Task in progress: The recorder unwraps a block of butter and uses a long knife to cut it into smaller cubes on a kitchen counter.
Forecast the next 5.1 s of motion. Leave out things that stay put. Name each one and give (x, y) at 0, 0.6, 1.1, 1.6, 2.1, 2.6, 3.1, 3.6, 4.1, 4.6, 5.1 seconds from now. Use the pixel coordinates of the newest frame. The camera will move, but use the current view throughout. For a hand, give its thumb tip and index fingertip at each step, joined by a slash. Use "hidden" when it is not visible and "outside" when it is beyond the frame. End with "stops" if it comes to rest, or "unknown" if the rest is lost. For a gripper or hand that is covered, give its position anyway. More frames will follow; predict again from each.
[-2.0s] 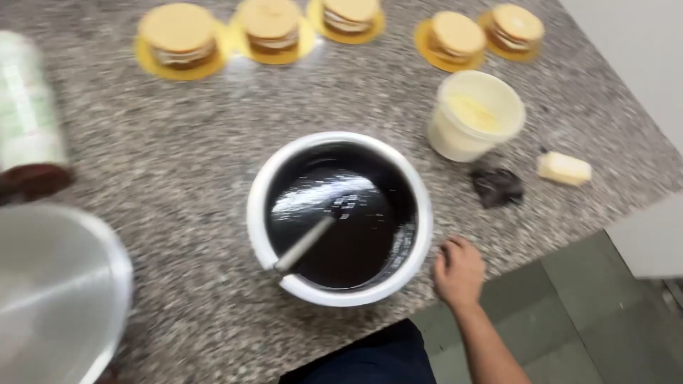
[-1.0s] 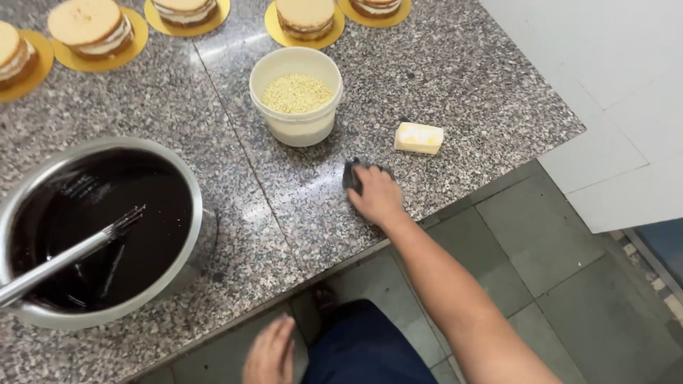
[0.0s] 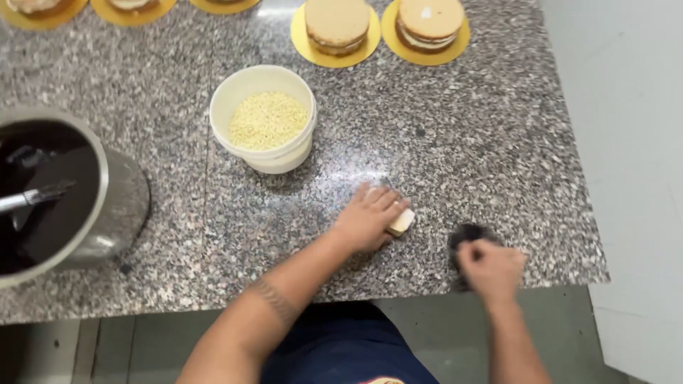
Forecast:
dark crumpled cloth: (470, 245) (329, 226) (271, 259) (278, 246) (279, 269) (327, 282) (326, 240) (344, 193) (287, 206) (299, 281) (400, 166)
butter block in paper wrapper: (400, 221) (290, 195) (225, 285) (231, 286) (236, 295) (239, 282) (236, 269) (125, 348) outside (175, 329) (189, 313)
left hand: (386, 235)/(400, 196) (307, 202)/(293, 185) (224, 290)/(214, 265) (225, 297)/(221, 265) (232, 306)/(227, 272) (240, 293)/(232, 260) (239, 285)/(230, 250) (141, 350)/(120, 315) outside/(120, 363) (178, 336)/(157, 303) (195, 318)/(179, 285)
right hand: (457, 249)/(462, 255) (332, 235)/(338, 236) (307, 255)/(314, 258) (299, 250)/(308, 258) (321, 268)/(330, 273) (379, 268)/(387, 274) (351, 255)/(354, 253) (347, 204)/(355, 215) (294, 201)/(307, 205) (308, 285)/(320, 283) (402, 163)/(406, 171)

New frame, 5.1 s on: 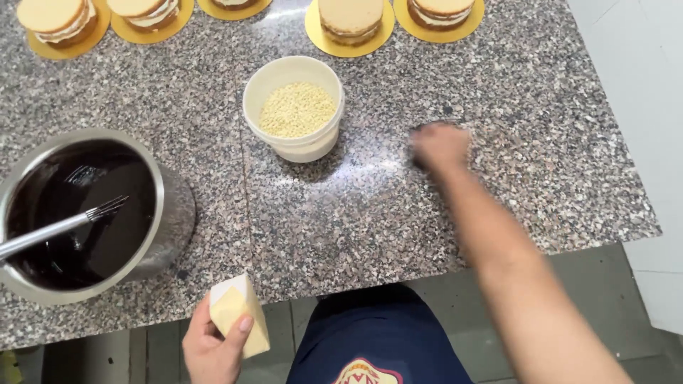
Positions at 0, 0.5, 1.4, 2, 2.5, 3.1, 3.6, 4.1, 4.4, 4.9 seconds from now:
dark crumpled cloth: (423, 143) (500, 180) (424, 230) (473, 132) (491, 150) stops
butter block in paper wrapper: (238, 314) (255, 287) (252, 281) (329, 297) (402, 227) (411, 240) (426, 238) stops
left hand: (246, 316)/(226, 287) (268, 296)/(252, 262) (267, 286)/(253, 255) (341, 295)/(315, 273) (410, 244)/(397, 203) (411, 262)/(392, 236) (416, 258)/(413, 242) (414, 253)/(409, 245) (419, 258)/(413, 253) (418, 259)/(410, 253)
right hand: (424, 141)/(428, 148) (473, 192)/(479, 197) (420, 238)/(435, 247) (471, 121)/(482, 126) (440, 319)/(457, 327) (439, 265)/(424, 241) (440, 234)/(416, 225) (437, 236)/(422, 218) stops

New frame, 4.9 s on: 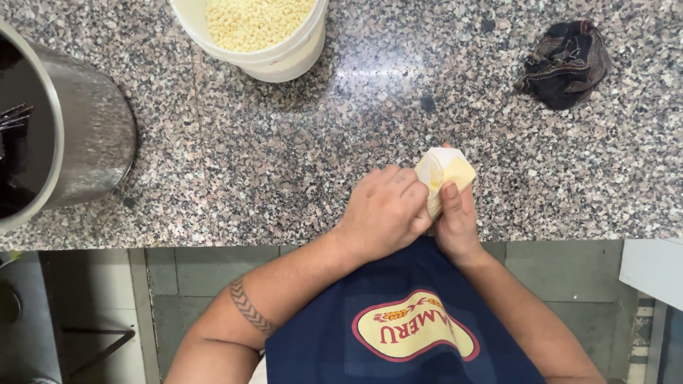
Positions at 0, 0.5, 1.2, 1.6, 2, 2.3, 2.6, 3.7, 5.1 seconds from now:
butter block in paper wrapper: (443, 177) (443, 180) (426, 188) (431, 189) (436, 186) (444, 183) (448, 182) (450, 176) (441, 187)
left hand: (423, 209)/(416, 201) (420, 199)/(412, 185) (389, 181)/(385, 174) (383, 178)/(381, 178) (401, 197)/(400, 182) (406, 208)/(404, 198) (407, 207)/(403, 194) (403, 218)/(406, 201) (405, 191)/(411, 174)
right hand: (453, 184)/(446, 149) (455, 182)/(448, 149) (463, 175)/(426, 161) (468, 180)/(429, 158) (473, 182)/(442, 148) (480, 178)/(447, 147) (484, 174)/(450, 145) (494, 162)/(454, 144) (477, 163)/(435, 153)

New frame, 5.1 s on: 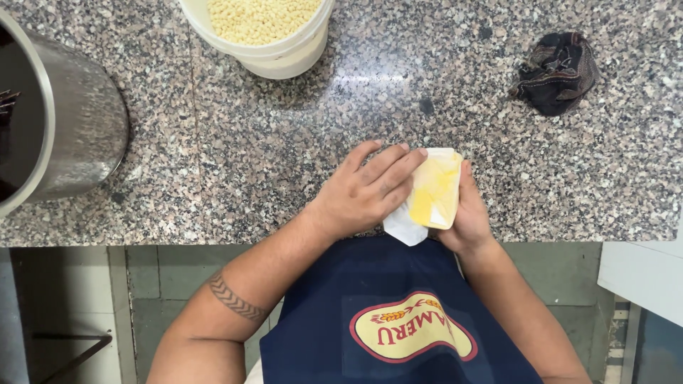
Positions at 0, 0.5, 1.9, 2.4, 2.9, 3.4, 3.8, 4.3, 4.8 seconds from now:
butter block in paper wrapper: (435, 189) (438, 190) (427, 195) (434, 191) (434, 185) (463, 168) (463, 167) (465, 183) (455, 199)
left hand: (400, 192)/(407, 176) (399, 190)/(407, 174) (402, 184)/(403, 173) (379, 150)/(381, 154) (391, 180)/(391, 180) (391, 182)/(386, 187) (389, 184)/(395, 190) (395, 193)/(390, 179) (392, 195)/(390, 178)
right hand: (469, 165)/(429, 154) (473, 163)/(428, 155) (461, 172)/(422, 163) (465, 179)/(430, 159) (469, 167)/(433, 153) (502, 149)/(454, 131) (503, 150)/(458, 129) (513, 165)/(471, 146) (501, 178)/(455, 162)

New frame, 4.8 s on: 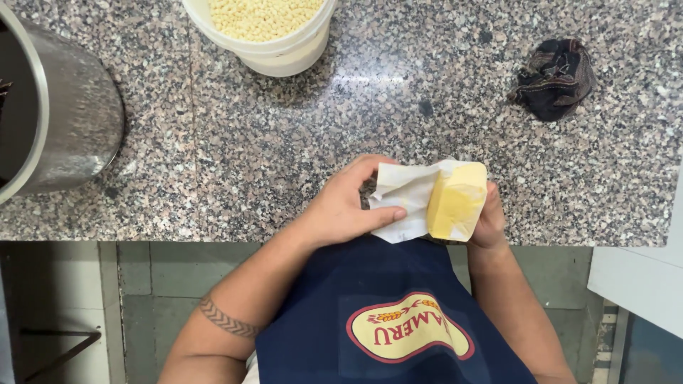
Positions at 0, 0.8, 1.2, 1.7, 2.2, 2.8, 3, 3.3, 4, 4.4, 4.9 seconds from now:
butter block in paper wrapper: (456, 201) (454, 205) (458, 206) (451, 203) (445, 207) (450, 211) (446, 201) (437, 189) (421, 146) (422, 148) (452, 179)
left hand: (395, 197)/(392, 179) (368, 174)/(365, 170) (365, 174)/(362, 173) (366, 165)/(361, 162) (407, 182)/(414, 167) (409, 185)/(410, 180) (406, 182)/(406, 180) (388, 183)/(399, 162) (352, 165)/(349, 187) (351, 159)/(350, 183) (372, 192)/(373, 209)
right hand: (500, 180)/(455, 164) (491, 188)/(451, 174) (491, 179)/(452, 166) (483, 179)/(447, 164) (479, 180)/(438, 168) (481, 179)/(439, 170) (481, 175)/(438, 166) (449, 174)/(428, 151) (433, 129)/(422, 111) (452, 125)/(423, 118) (497, 167)/(453, 146)

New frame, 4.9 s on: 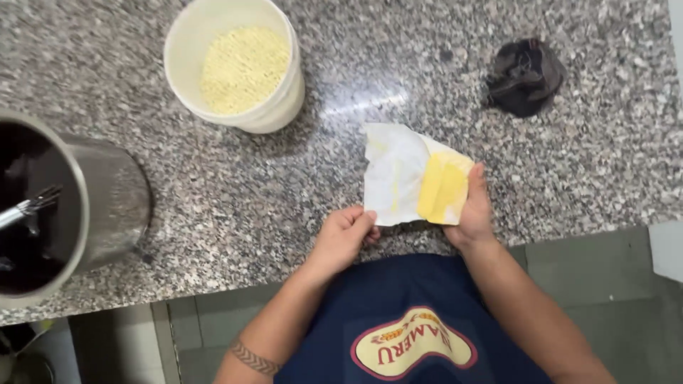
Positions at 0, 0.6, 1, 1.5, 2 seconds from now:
butter block in paper wrapper: (444, 189) (446, 190) (444, 189) (423, 199) (407, 194)
left hand: (373, 215)/(377, 231) (371, 213)/(377, 231) (370, 215)/(376, 234) (330, 211)/(345, 225) (323, 217)/(334, 219)
right hand: (483, 168)/(440, 157) (484, 168)/(444, 155) (486, 166)/(443, 153) (461, 168)/(426, 166) (441, 167)/(436, 162)

